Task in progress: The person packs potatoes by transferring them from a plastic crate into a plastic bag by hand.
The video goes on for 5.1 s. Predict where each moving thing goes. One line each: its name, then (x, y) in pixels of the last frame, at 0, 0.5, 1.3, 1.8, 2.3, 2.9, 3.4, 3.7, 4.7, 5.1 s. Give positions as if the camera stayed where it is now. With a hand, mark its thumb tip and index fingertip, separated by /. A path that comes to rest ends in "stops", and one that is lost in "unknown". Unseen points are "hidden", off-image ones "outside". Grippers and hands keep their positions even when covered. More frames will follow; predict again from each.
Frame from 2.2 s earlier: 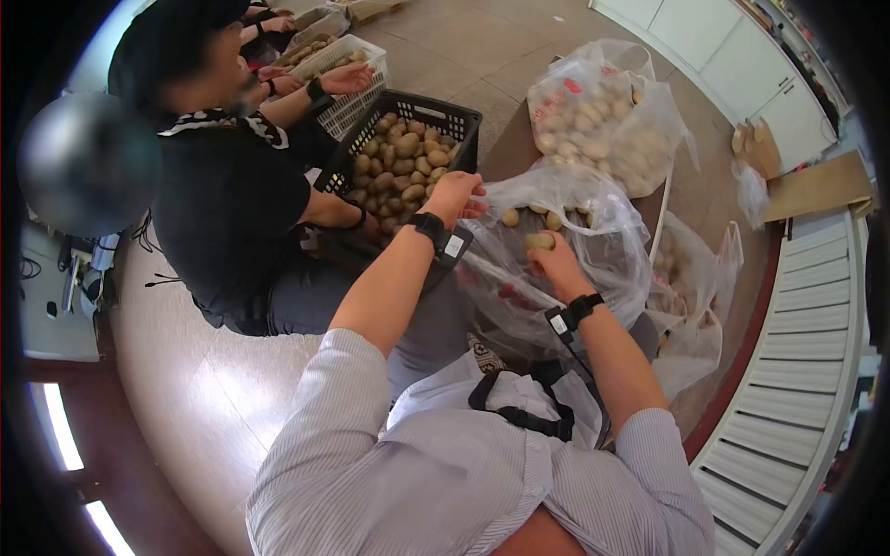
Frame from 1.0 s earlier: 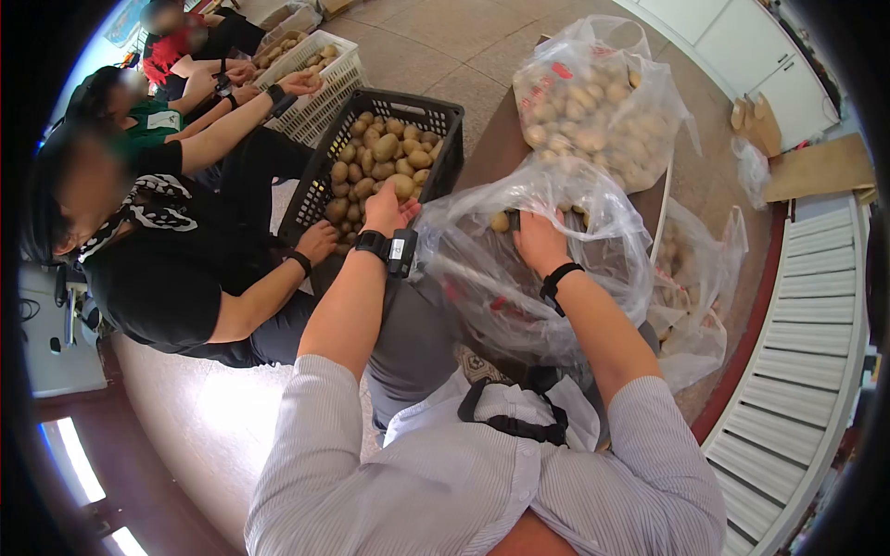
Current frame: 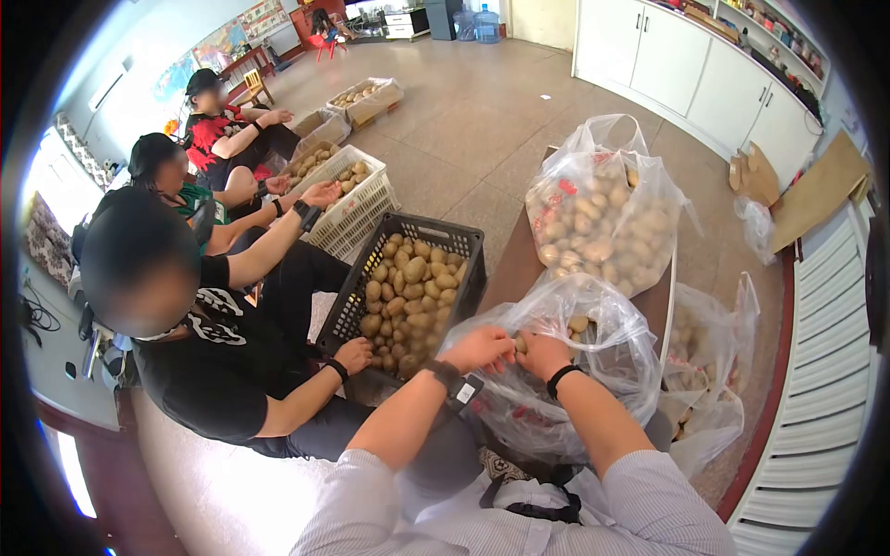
small yellow-brown potato: (520, 343) (543, 375) (546, 373) (488, 345) hidden hidden hidden hidden hidden hidden
large yellow-brown potato: hidden hidden (551, 359) (551, 359) (551, 359) (560, 382) (566, 381) (531, 370) (466, 320) (432, 319)
left hand: (513, 338)/(510, 350) (508, 349)/(507, 355) (512, 350)/(508, 352) (492, 326)/(496, 337) (424, 305)/(431, 306) (410, 315)/(419, 313) (457, 312)/(463, 310) (513, 337)/(511, 341) (449, 302)/(466, 310) (416, 310)/(430, 316)
right hand: (521, 346)/(527, 330) (547, 391)/(549, 369) (537, 382)/(541, 364) (528, 369)/(531, 347) (543, 385)/(546, 360) (554, 392)/(558, 375) (563, 380)/(571, 365) (529, 376)/(534, 357) (569, 382)/(582, 360) (568, 383)/(577, 353)

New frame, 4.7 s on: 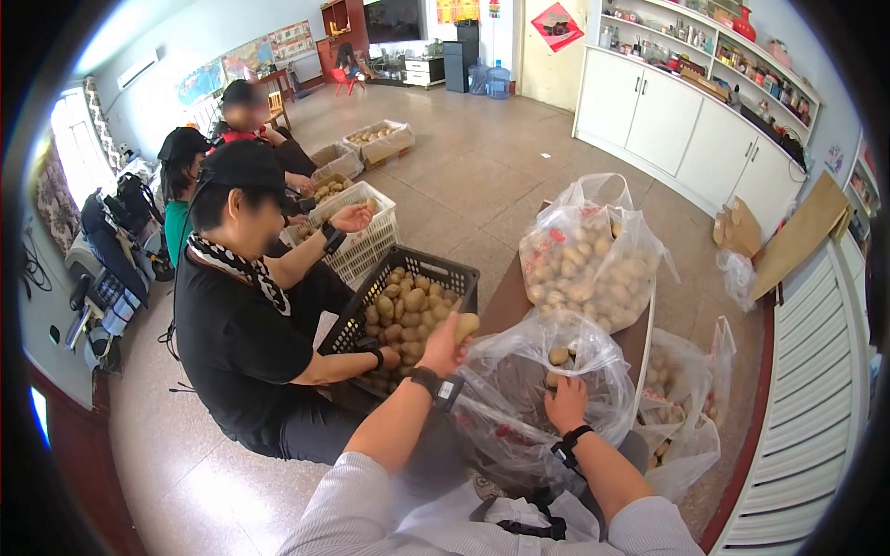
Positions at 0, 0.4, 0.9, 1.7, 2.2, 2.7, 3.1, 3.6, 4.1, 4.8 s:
large yellow-brown potato: (466, 325) (435, 330) hidden hidden hidden hidden hidden hidden hidden hidden
yellow-brown potato: (553, 379) (553, 379) (545, 383) (530, 388) (491, 355) (459, 332) (452, 332) (419, 332) hidden hidden
oval yellow-brown potato: (564, 391) (564, 391) (564, 391) (564, 391) (564, 391) (558, 394) (553, 396) (548, 398) (545, 384) (513, 349)
left hand: (453, 310)/(466, 320) (422, 322)/(432, 329) (415, 328)/(423, 335) (498, 346)/(498, 352) (494, 333)/(497, 342) (448, 311)/(460, 318) (439, 311)/(453, 318) (423, 323)/(424, 323) (468, 315)/(475, 324) (502, 333)/(503, 343)
right hand: (549, 392)/(560, 372) (548, 394)/(556, 367) (539, 406)/(531, 386) (527, 394)/(531, 374) (517, 382)/(523, 365) (548, 408)/(551, 388) (551, 411)/(551, 393) (540, 403)/(546, 386) (533, 381)/(529, 383) (515, 406)/(531, 396)

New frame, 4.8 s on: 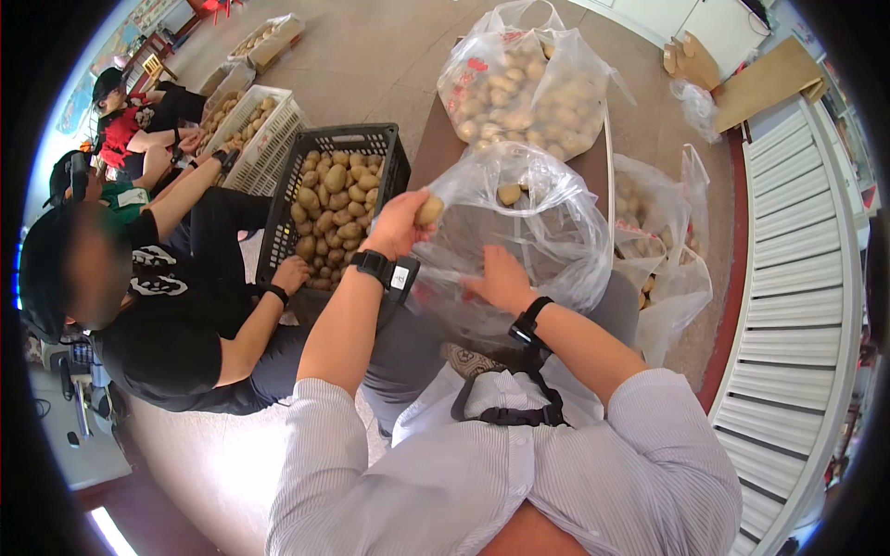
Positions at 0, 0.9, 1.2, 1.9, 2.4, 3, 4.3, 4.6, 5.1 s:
clear plastic bag with few potatoes: (512, 239) (498, 249) (497, 255) (490, 262) (510, 259) (497, 230) (493, 234) (491, 236) (498, 235)
oval yellow-brown potato: (430, 210) (374, 202) (372, 201) (341, 220) hidden hidden hidden hidden hidden
yellow-brown potato: hidden hidden hidden hidden hidden (526, 187) (512, 205) (522, 205) (457, 223)
left hand: (426, 188)/(433, 198) (362, 183)/(375, 189) (360, 185)/(372, 191) (337, 207)/(346, 208) (437, 198)/(444, 209) (443, 206)/(437, 184) (448, 198)/(445, 209) (449, 201)/(447, 212) (452, 197)/(455, 207)
right hand: (469, 268)/(485, 252) (476, 317)/(487, 313) (475, 335)/(484, 334) (475, 344)/(481, 340) (496, 219)/(496, 217) (530, 154)/(546, 118) (518, 214)/(516, 188) (524, 215)/(525, 192) (459, 222)/(460, 227)

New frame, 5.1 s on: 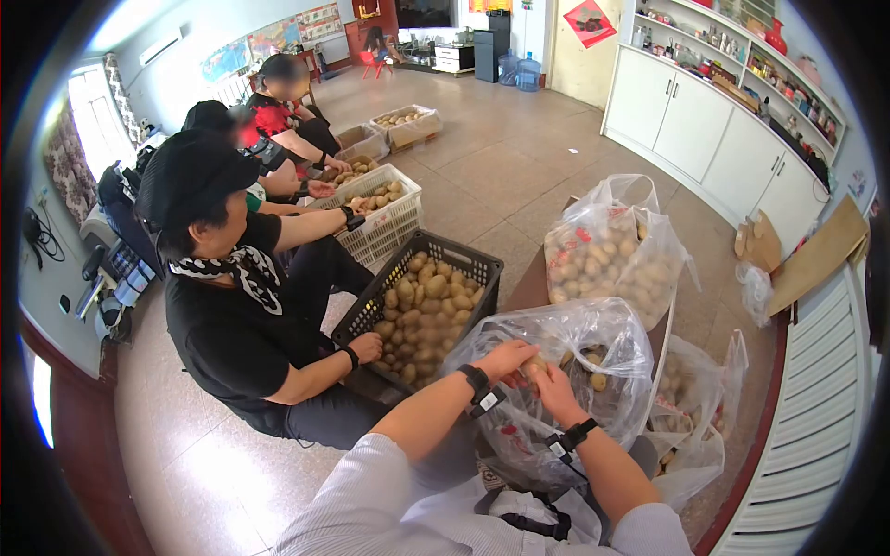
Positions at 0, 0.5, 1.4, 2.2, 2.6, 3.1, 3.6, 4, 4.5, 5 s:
yellow-brown potato: (533, 367) (512, 343) hidden hidden hidden hidden hidden hidden hidden hidden
round yellow-brown potato: hidden hidden (552, 393) (545, 378) (521, 360) (504, 336) (475, 322) (451, 317) hidden hidden
left hand: (538, 345)/(535, 354) (507, 321)/(514, 329) (458, 322)/(451, 319) (473, 306)/(481, 311) (526, 334)/(528, 353) (503, 314)/(509, 326) (468, 304)/(476, 310) (444, 303)/(451, 307) (440, 311)/(444, 311) (438, 317)/(444, 318)
right hand: (534, 366)/(532, 371) (548, 380)/(552, 367) (551, 400)/(557, 380) (547, 370)/(543, 370) (529, 352)/(522, 355) (567, 378)/(571, 371) (585, 384)/(596, 372) (583, 390)/(595, 374) (569, 382)/(575, 379) (551, 388)/(555, 375)

